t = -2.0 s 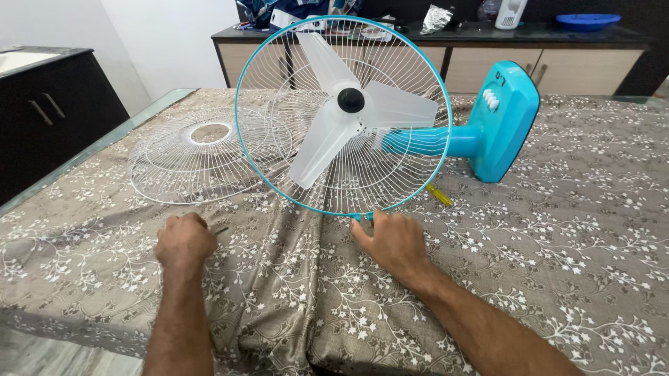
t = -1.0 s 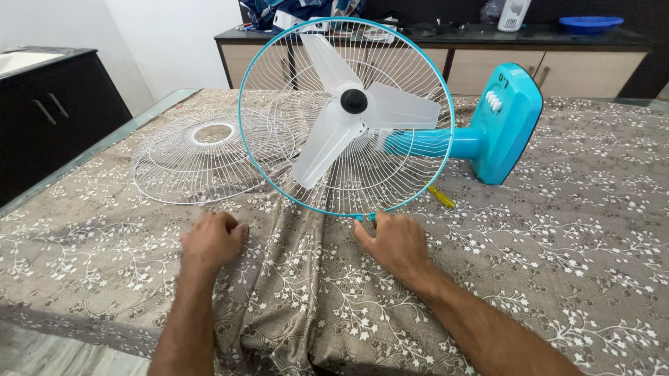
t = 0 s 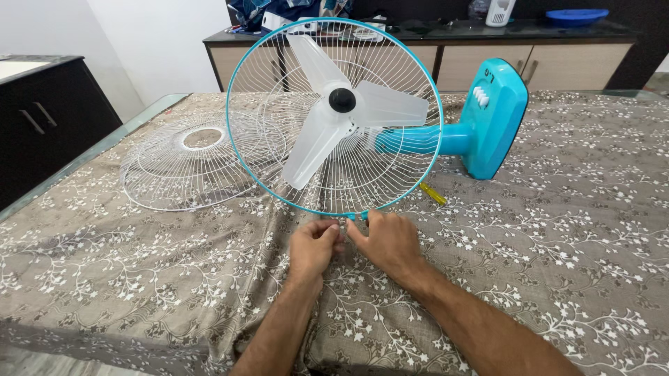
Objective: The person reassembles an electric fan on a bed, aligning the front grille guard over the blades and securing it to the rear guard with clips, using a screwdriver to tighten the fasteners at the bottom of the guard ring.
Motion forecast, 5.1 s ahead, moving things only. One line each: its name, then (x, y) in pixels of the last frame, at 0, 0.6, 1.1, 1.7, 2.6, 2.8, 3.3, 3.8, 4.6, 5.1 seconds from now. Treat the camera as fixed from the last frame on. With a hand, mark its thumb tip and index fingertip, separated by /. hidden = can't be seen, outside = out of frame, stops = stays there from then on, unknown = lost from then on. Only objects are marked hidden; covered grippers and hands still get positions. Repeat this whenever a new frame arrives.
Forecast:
small metal screw: (341, 223) hidden hidden hidden (354, 219) stops
left hand: (336, 225)/(337, 225) (339, 220)/(344, 222) (343, 218)/(348, 226) (349, 211)/(350, 234) (345, 219)/(352, 227) (344, 220)/(349, 226) (344, 221)/(345, 225) (343, 218)/(347, 227) (342, 222)/(343, 229) (340, 223)/(341, 230)
right hand: (350, 223)/(372, 235) (350, 225)/(374, 230) (352, 229)/(374, 232) (350, 230)/(374, 231) (359, 225)/(371, 233) (369, 214)/(362, 227) (371, 214)/(358, 228) stops

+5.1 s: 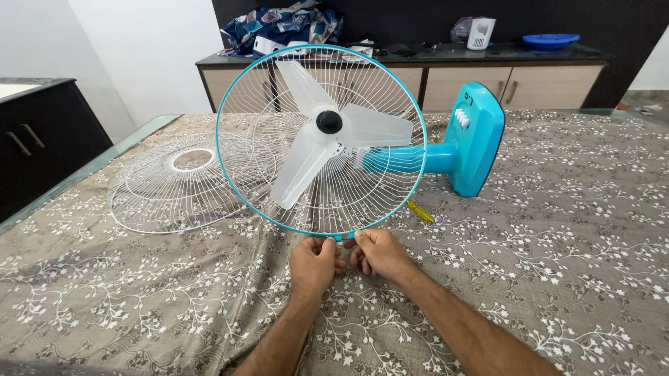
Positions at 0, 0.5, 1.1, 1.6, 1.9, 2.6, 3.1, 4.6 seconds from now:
left hand: (331, 241)/(333, 248) (342, 239)/(337, 244) (338, 237)/(335, 240) (337, 236)/(335, 239) (338, 235)/(339, 241) (336, 236)/(334, 234) (339, 234)/(343, 236) (340, 238)/(343, 239)

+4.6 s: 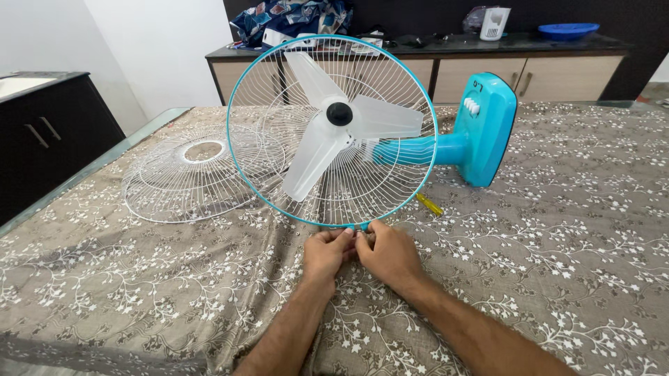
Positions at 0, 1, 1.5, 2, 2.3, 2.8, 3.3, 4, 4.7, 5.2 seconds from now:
yellow-handled screwdriver: (428, 203) (428, 203) (428, 203) (428, 203) (423, 201) (378, 241) (371, 257) hidden hidden hidden
left hand: (348, 230)/(351, 232) (343, 229)/(355, 229) (346, 229)/(361, 230) (346, 230)/(358, 231) (346, 229)/(360, 230) (346, 229)/(359, 230) (345, 227)/(356, 226) (349, 229)/(352, 227) (343, 227)/(351, 229) (359, 252)/(346, 244)
right hand: (360, 236)/(369, 239) (352, 234)/(367, 237) (366, 231)/(375, 237) (401, 225)/(408, 235) (419, 210)/(436, 191) (386, 241)/(388, 229) (371, 226)/(369, 231) (358, 233)/(374, 231) (349, 228)/(372, 226) (349, 230)/(371, 227)

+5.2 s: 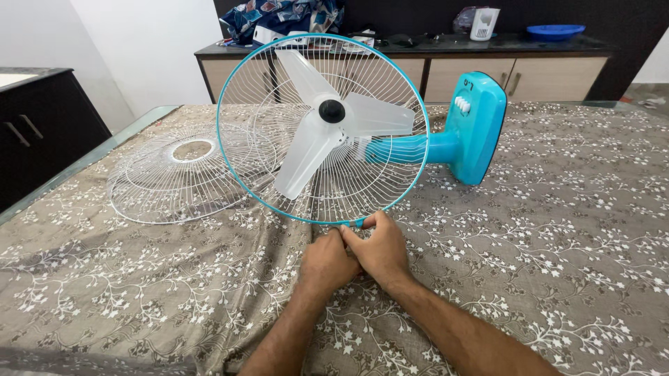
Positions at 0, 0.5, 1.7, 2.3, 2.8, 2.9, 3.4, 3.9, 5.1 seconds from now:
yellow-handled screwdriver: hidden (327, 252) (311, 235) (312, 235) (311, 234) (311, 234) (314, 235) (314, 233) (306, 230)
left hand: (352, 251)/(339, 243) (327, 258)/(313, 245) (307, 238)/(308, 235) (309, 237)/(312, 234) (306, 236)/(310, 234) (306, 236)/(310, 234) (310, 237)/(312, 238) (309, 234)/(312, 234) (310, 230)/(304, 229)
right hand: (342, 229)/(364, 227) (344, 230)/(364, 228) (344, 230)/(361, 229) (364, 222)/(362, 231) (362, 219)/(358, 227) (362, 219)/(358, 227) (348, 230)/(361, 228) (346, 229)/(363, 225) (365, 225)/(362, 229)

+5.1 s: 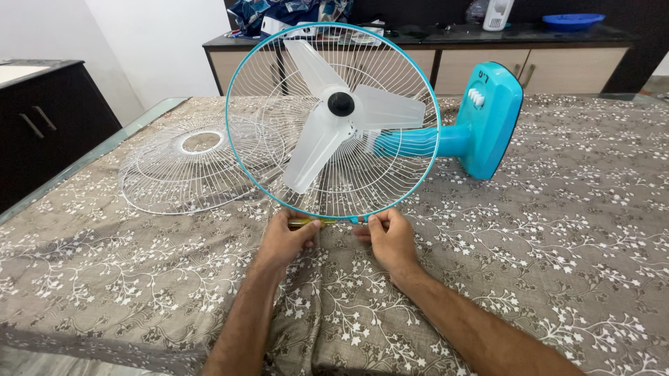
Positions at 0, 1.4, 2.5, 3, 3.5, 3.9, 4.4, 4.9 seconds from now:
yellow-handled screwdriver: (314, 222) (295, 248) stops
left hand: (317, 223)/(311, 222) (293, 231)/(292, 225) (353, 225)/(357, 226) (342, 218)/(352, 218) (347, 217)/(357, 221) (348, 218)/(362, 219) (348, 209)/(360, 210) (348, 215)/(361, 215)
right hand: (372, 218)/(370, 223) (354, 222)/(369, 221) (351, 219)/(369, 219) (353, 219)/(369, 217) (355, 222)/(372, 218) (379, 217)/(376, 212) (384, 215)/(375, 207) (383, 226)/(376, 213)

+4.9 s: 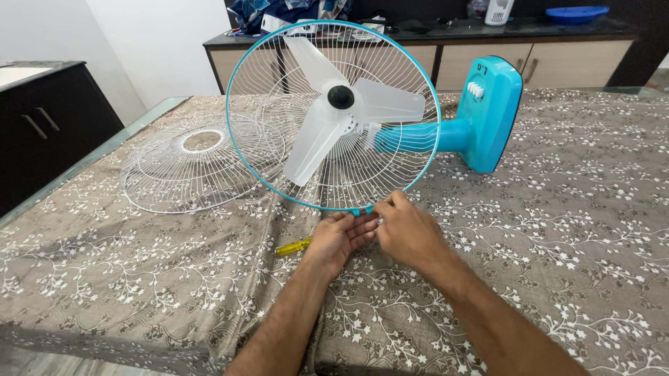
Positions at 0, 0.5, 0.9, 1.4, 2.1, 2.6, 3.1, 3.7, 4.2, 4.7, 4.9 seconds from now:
left hand: (350, 213)/(363, 213) (349, 218)/(358, 217) (346, 209)/(355, 208) (345, 205)/(351, 206) (344, 210)/(351, 209) (346, 217)/(353, 216) (347, 217)/(350, 217) (349, 216)/(352, 216) stops
right hand: (385, 223)/(378, 211) (390, 221)/(386, 219) (388, 230)/(379, 223) (356, 236)/(360, 232) (369, 240)/(371, 237) (379, 216)/(377, 218) (375, 214)/(374, 215) (375, 214)/(374, 214) (375, 213)/(372, 213) (369, 214)/(374, 212) (362, 216)/(374, 211)

